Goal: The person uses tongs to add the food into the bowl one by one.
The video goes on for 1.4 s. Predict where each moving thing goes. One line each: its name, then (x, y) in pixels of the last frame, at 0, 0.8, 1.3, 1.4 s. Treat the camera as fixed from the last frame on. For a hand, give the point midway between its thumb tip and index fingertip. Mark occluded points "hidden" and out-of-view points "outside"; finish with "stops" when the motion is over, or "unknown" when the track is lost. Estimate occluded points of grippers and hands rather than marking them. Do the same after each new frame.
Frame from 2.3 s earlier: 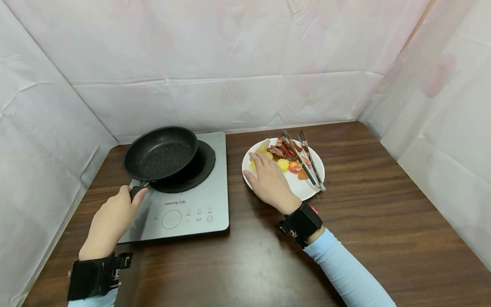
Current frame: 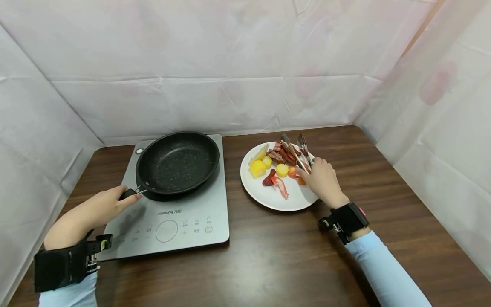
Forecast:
metal tongs: (300, 155) (303, 145) (290, 142) (289, 149)
right hand: (308, 168) (314, 158) (300, 149) (296, 151)

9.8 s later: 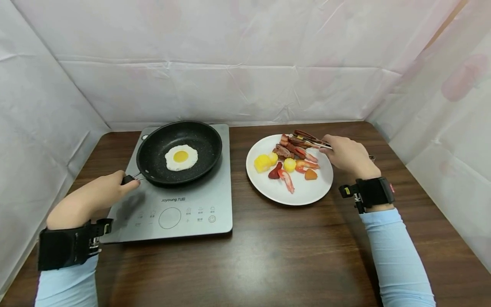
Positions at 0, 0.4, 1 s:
metal tongs: (313, 141) (314, 140) (296, 132)
reddish-brown chicken wing: (301, 142) (301, 140) (283, 131)
right hand: (322, 146) (322, 144) (305, 138)

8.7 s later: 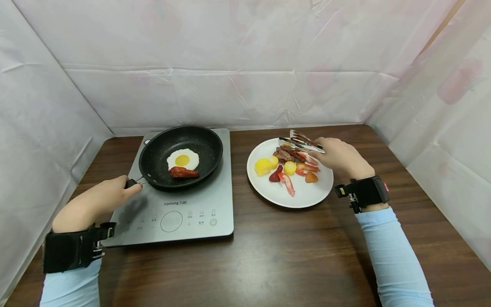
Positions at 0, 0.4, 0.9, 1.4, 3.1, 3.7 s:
bacon strip: (288, 148) (288, 148) (288, 146) (288, 144) (286, 139) hidden

